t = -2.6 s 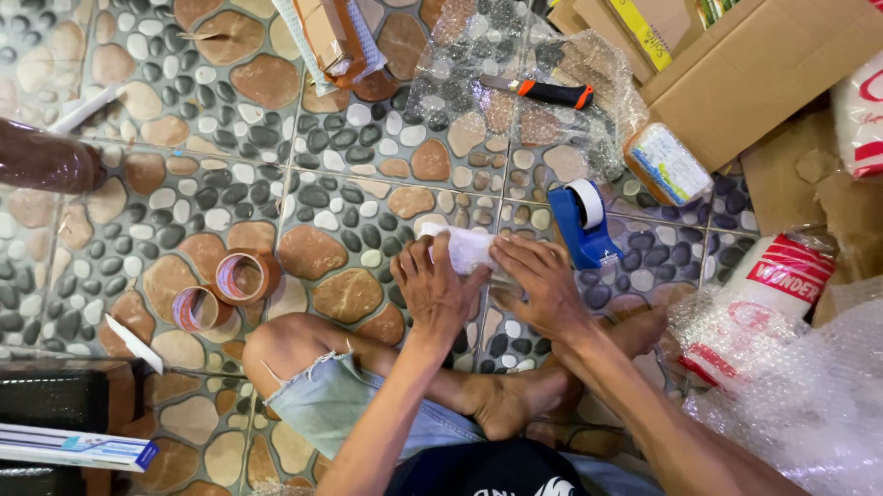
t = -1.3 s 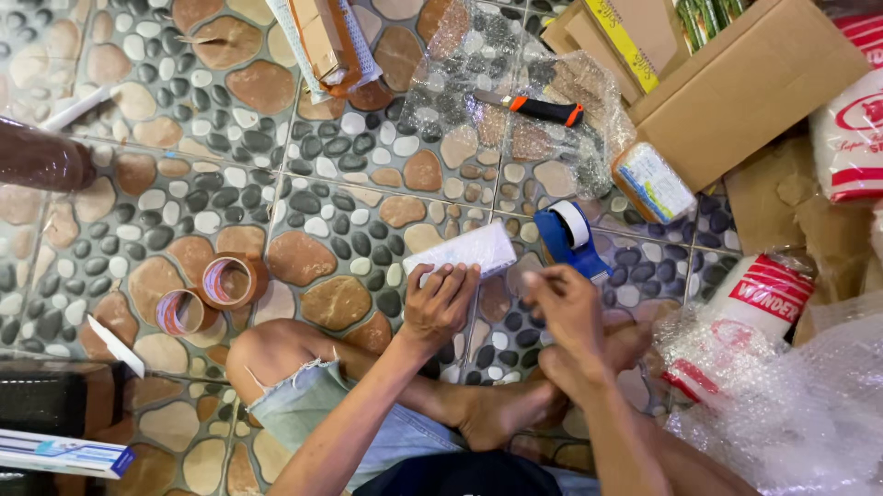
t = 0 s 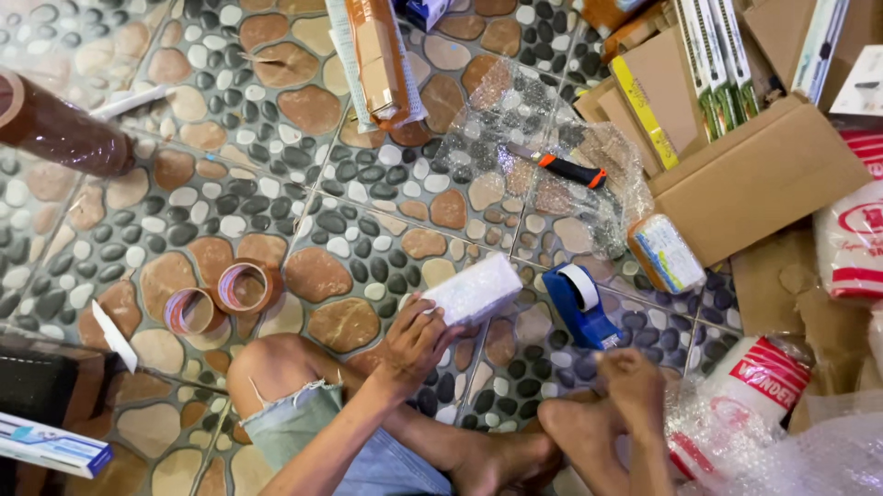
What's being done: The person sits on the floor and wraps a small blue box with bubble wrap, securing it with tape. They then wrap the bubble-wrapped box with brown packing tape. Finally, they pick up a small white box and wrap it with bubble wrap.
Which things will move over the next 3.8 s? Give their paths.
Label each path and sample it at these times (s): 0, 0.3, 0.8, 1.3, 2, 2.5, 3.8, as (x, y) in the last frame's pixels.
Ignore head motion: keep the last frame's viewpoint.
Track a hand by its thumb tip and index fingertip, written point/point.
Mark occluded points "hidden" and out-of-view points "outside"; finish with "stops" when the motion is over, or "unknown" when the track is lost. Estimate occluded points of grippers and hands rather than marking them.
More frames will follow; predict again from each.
blue box in bubble wrap: (472, 291) (472, 294) (448, 286) (481, 306) (481, 306) (481, 306) (464, 318)
brown packing tape roll: (248, 287) (248, 287) (248, 287) (248, 287) (428, 357) (416, 387) (378, 323)
blue tape dispenser: (582, 307) (582, 307) (582, 307) (635, 300) (640, 313) stops
left hand: (463, 331)/(446, 321) (456, 331)/(443, 322) (425, 299)/(403, 295) (388, 326)/(357, 307) (432, 414)/(410, 405) (455, 420)/(442, 386) (408, 327)/(405, 313)
right hand: (597, 358)/(607, 362) (450, 312)/(473, 324) (529, 326)/(543, 306) (591, 309)/(606, 296) (455, 381)/(469, 332) (497, 362)/(500, 370) (500, 315)/(513, 308)

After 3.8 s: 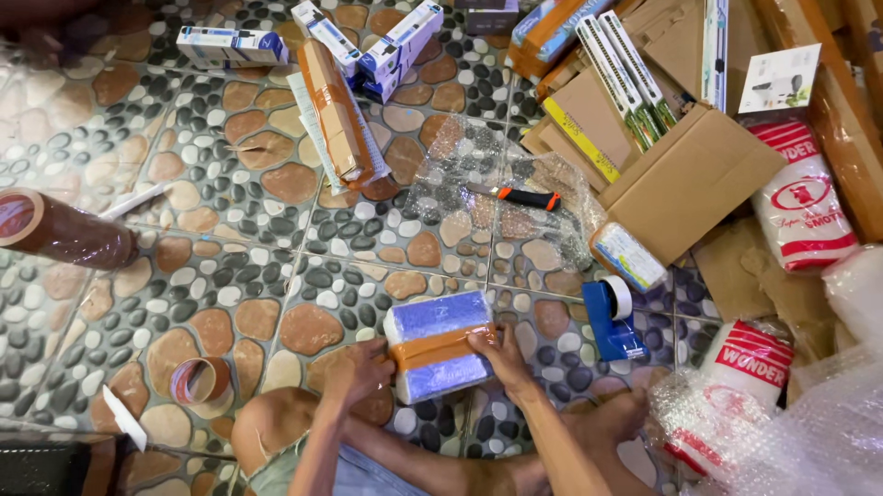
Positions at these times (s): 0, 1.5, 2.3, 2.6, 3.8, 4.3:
blue box in bubble wrap: (440, 346) (490, 343) (490, 340) (490, 340) (484, 346) (479, 326)
brown packing tape roll: (367, 366) (403, 383) (388, 391) (390, 385) (406, 350) (419, 399)
black and orange knife: (520, 196) (520, 196) (508, 195) (550, 355) (452, 413) (452, 413)
small clear bubble wrap sheet: (505, 189) (505, 189) (502, 190) (481, 220) stops
left hand: (388, 361)/(386, 349) (434, 366)/(414, 368) (451, 361)/(411, 358) (434, 364)/(413, 357) (426, 344)/(408, 333) (435, 422)/(430, 386)
right hand: (470, 337)/(485, 331) (544, 347)/(543, 335) (516, 211)/(513, 189) (547, 338)/(543, 314) (518, 347)/(531, 341) (470, 376)/(489, 356)

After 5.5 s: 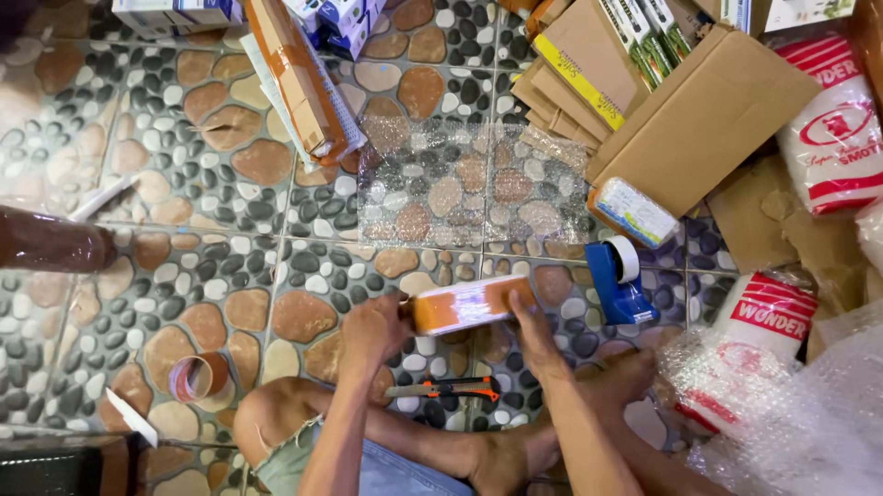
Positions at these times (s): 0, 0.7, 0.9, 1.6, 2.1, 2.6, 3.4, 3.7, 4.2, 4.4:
blue box in bubble wrap: (472, 304) (475, 318) (469, 314) (532, 297) (499, 304) (499, 304) (504, 289) (482, 292) (472, 300) (471, 304)
small white box with colorful label: (633, 212) (633, 212) (633, 212) (633, 212) (633, 212) (633, 212) (633, 212) (631, 205) (657, 212) (588, 272)
brown packing tape roll: (392, 320) (416, 334) (420, 331) (488, 314) (406, 340) (417, 333) (309, 324) stops
black and orange knife: (450, 389) (450, 389) (450, 389) (450, 389) (450, 389) (491, 415) (477, 382) stops
left hand: (403, 316)/(399, 303) (453, 343)/(436, 322) (452, 345)/(435, 323) (516, 327)/(501, 298) (430, 324)/(417, 323) (425, 341)/(422, 321) (495, 317)/(455, 287) (464, 277)/(415, 249) (473, 292)/(447, 245) (462, 284)/(454, 247)
right hand: (507, 285)/(507, 274) (525, 275)/(522, 283) (506, 270)/(494, 280) (542, 319)/(530, 268) (514, 353)/(528, 342) (494, 449)/(489, 398) (537, 311)/(549, 283) (609, 239)/(627, 214) (652, 251)/(677, 202) (572, 314)/(598, 274)

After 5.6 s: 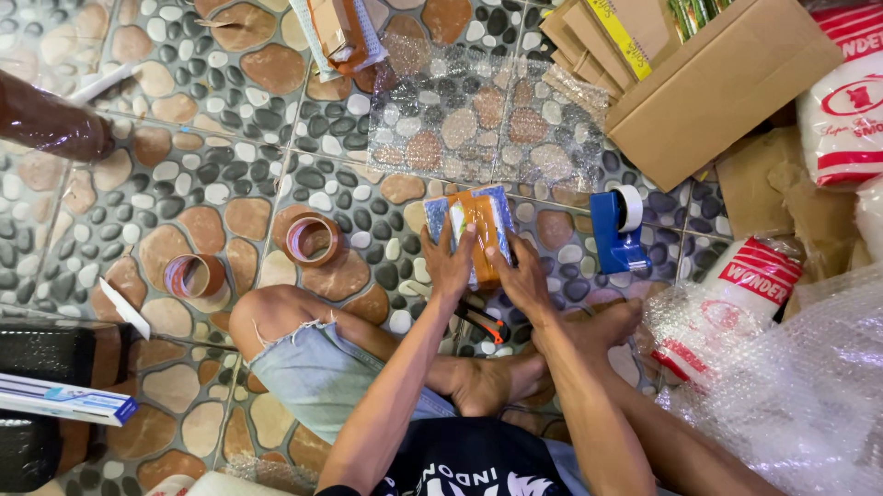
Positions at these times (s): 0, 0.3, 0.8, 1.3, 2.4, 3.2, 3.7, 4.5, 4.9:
brown packing tape roll: (313, 240) (313, 240) (309, 235) (417, 282) (461, 309) (479, 313) (493, 315) (499, 321) (492, 327)
left hand: (475, 225)/(448, 215) (474, 225)/(446, 212) (348, 246)/(315, 233) (417, 320)/(420, 315) (459, 351)/(462, 359) (475, 357)/(480, 365) (484, 360)/(487, 368) (497, 370)/(513, 361) (494, 372)/(506, 361)
right hand: (485, 248)/(499, 230) (478, 248)/(494, 226) (524, 254)/(540, 232) (454, 301)/(476, 244) (499, 333)/(506, 290) (518, 344)/(558, 306) (533, 354)/(577, 328) (517, 368)/(559, 338) (522, 353)/(543, 328)

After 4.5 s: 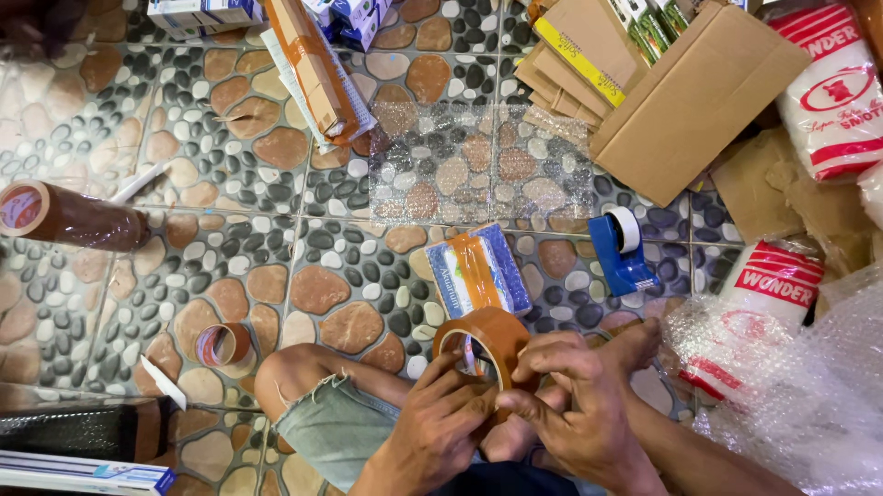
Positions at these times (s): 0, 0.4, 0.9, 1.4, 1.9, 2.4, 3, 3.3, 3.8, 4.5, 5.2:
blue box in bubble wrap: (477, 276) (477, 276) (477, 276) (477, 276) (481, 286) (471, 298) (458, 284) (463, 289) (462, 285) (478, 279) (495, 263)
small white box with colorful label: (477, 273) (477, 273) (477, 273) (477, 273) (480, 287) (486, 293) (489, 255) (492, 261) (490, 257) hidden hidden
brown packing tape roll: (481, 357) (475, 363) (459, 413) (343, 317) (401, 317) (402, 308) (430, 319) (433, 322) (425, 306) (489, 253) (414, 299)
left hand: (488, 404)/(504, 394) (486, 407)/(496, 395) (463, 434)/(467, 404) (372, 314)/(363, 298) (428, 285)/(430, 294) (429, 309)/(417, 298) (448, 294)/(433, 291) (449, 286)/(434, 280) (445, 291)/(430, 282) (517, 245)/(504, 232) (448, 279)/(420, 291)
right hand: (503, 401)/(535, 368) (505, 385)/(516, 359) (509, 410)/(525, 394) (580, 224)/(590, 197) (511, 252)/(509, 233) (487, 238)/(488, 245) (501, 275)/(521, 249) (508, 253)/(507, 250) (512, 262)/(525, 249) (523, 260)/(524, 250) (540, 304)/(545, 313)

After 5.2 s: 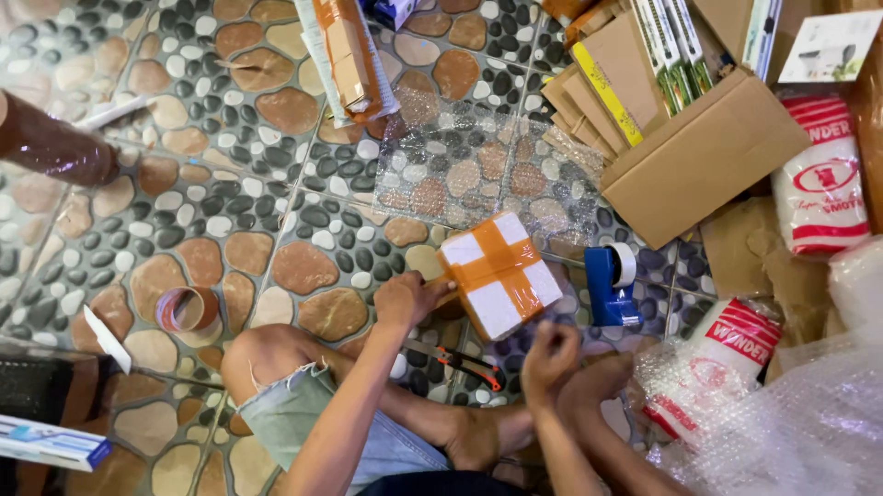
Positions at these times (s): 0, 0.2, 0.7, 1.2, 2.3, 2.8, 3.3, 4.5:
blue box in bubble wrap: (499, 276) (499, 276) (499, 276) (502, 270) (471, 266) (471, 266) (471, 266) (480, 271)
small white box with colorful label: hidden hidden hidden hidden (473, 271) (473, 271) (473, 271) (517, 259)
brown packing tape roll: (413, 296) (413, 295) (413, 295) (343, 284) (391, 302) (362, 320) (392, 313) (457, 309)
black and orange knife: (461, 362) (457, 357) (474, 321) (446, 342) stops
left hand: (453, 282)/(418, 288) (454, 281)/(410, 280) (430, 295)/(423, 284) (345, 276)/(338, 264) (398, 311)/(401, 283) (403, 323)/(403, 290) (428, 287)/(428, 295) (486, 307)/(460, 297)
right hand: (541, 322)/(544, 331) (454, 374)/(461, 339) (469, 360)/(464, 316) (442, 274)/(456, 232) (507, 268)/(510, 254) (574, 263)/(574, 276) (519, 271)/(530, 273) (491, 320)/(520, 291)

